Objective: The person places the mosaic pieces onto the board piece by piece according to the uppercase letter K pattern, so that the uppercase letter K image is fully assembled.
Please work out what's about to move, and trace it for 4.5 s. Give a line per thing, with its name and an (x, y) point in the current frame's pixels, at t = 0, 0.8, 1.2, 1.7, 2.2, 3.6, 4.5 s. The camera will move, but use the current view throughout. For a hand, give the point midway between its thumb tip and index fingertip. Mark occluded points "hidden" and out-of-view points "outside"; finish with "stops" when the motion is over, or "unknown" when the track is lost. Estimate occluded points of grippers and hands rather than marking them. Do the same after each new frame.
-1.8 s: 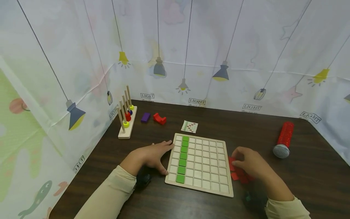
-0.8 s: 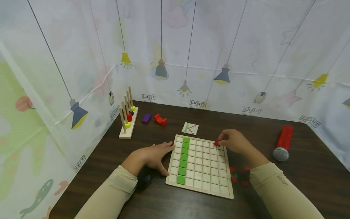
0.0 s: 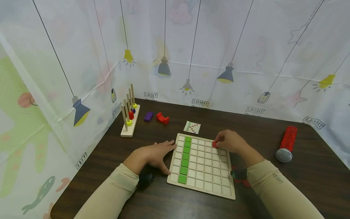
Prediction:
red square mosaic tile: (235, 170) (235, 170) (235, 170) (235, 170) (235, 170) (235, 151) (209, 149)
right hand: (220, 143) (220, 144) (223, 145) (236, 157) (239, 167) (239, 149) (214, 146)

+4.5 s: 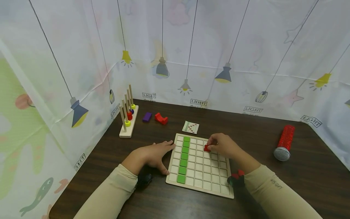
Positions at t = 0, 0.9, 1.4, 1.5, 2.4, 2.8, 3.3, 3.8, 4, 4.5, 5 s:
red square mosaic tile: (235, 176) (235, 176) (235, 176) (235, 176) (236, 174) (235, 165) (215, 154) (200, 152) stops
right hand: (213, 146) (212, 147) (231, 159) (234, 165) (241, 172) (240, 163) (221, 151) (207, 150) (206, 150) (204, 154) (208, 154)

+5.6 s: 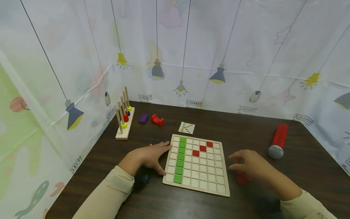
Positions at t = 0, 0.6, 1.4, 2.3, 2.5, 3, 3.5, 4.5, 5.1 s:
red square mosaic tile: (239, 172) (238, 170) (220, 155) (188, 158) stops
right hand: (233, 162) (241, 169) (224, 153) (193, 155) (192, 157) (192, 158) (201, 155) (246, 164) (243, 157)

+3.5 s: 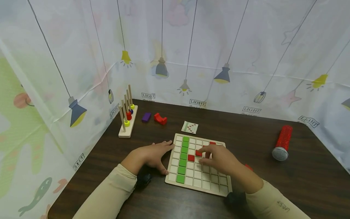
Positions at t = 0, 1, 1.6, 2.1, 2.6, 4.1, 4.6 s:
red square mosaic tile: (248, 167) (248, 168) (245, 162) (212, 158) (199, 163) (198, 167) (198, 167)
right hand: (204, 156) (249, 165) (247, 159) (217, 156) (204, 160) (210, 162) (231, 162)

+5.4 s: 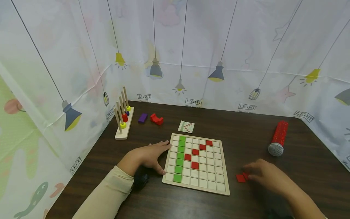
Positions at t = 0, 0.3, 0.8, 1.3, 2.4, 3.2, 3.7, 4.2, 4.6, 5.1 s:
red square mosaic tile: (246, 175) (246, 175) (247, 171) (233, 165) (203, 174) stops
red square mosaic tile: (241, 178) (241, 178) (241, 178) (241, 178) (241, 178) (241, 178) (241, 178) (241, 178) (239, 177) (234, 172)
right hand: (250, 171) (250, 174) (252, 169) (236, 164) (207, 172) (207, 176) (228, 161) (244, 177) (244, 176) (238, 169)

